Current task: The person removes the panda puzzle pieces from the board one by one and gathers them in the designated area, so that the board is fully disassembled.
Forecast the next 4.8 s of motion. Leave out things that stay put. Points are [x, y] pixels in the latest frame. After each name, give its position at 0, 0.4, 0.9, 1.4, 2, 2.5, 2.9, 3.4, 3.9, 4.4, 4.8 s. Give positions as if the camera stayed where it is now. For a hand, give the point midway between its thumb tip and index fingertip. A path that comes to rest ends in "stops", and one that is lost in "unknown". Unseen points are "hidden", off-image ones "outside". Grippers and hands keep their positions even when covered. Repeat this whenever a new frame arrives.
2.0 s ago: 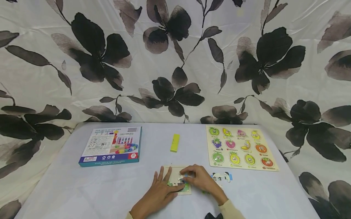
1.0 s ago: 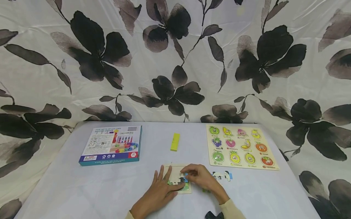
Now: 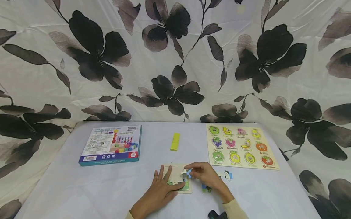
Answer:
blue and white panda puzzle piece: [186, 174] [204, 174] [224, 180] [231, 187] stops
right hand: [182, 169] [198, 170] [218, 175] [223, 182] [223, 182] [223, 181] [210, 172] [171, 171] [165, 177] stops

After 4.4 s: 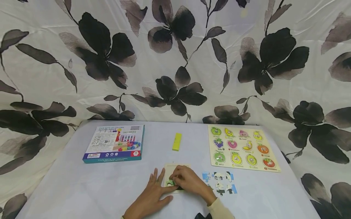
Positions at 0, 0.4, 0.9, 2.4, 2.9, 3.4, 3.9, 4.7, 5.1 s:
light green corner puzzle piece: [171, 183] [170, 183] [171, 183] [170, 181] [174, 177] [195, 175] [207, 192] [209, 200] [209, 201]
right hand: [166, 178] [166, 178] [166, 178] [166, 176] [172, 170] [193, 170] [203, 186] [205, 194] [205, 195]

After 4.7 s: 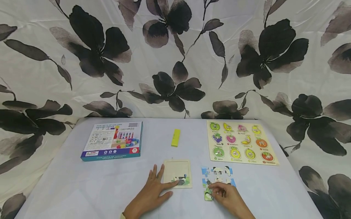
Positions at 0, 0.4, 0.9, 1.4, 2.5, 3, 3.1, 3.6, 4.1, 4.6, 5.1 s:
right hand: [204, 190] [204, 191] [204, 191] [190, 178] [172, 171] [172, 174] stops

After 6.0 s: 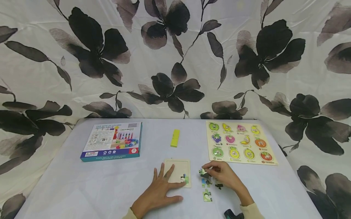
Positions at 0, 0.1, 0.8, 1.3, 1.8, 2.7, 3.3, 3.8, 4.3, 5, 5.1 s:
black and green panda puzzle piece: [204, 173] [209, 176] [220, 194] [220, 196] [220, 196] [224, 197] stops
left hand: [179, 189] [179, 189] [179, 188] [180, 188] [177, 184] [171, 176] unknown
right hand: [199, 168] [202, 170] [214, 190] [213, 192] [211, 189] [179, 176] stops

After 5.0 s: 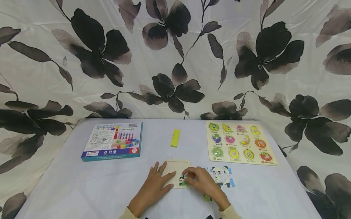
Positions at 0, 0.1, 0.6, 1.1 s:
green and white corner puzzle piece: [184, 181] [184, 181] [196, 174] [223, 178]
right hand: [178, 176] [179, 176] [191, 168] [217, 172]

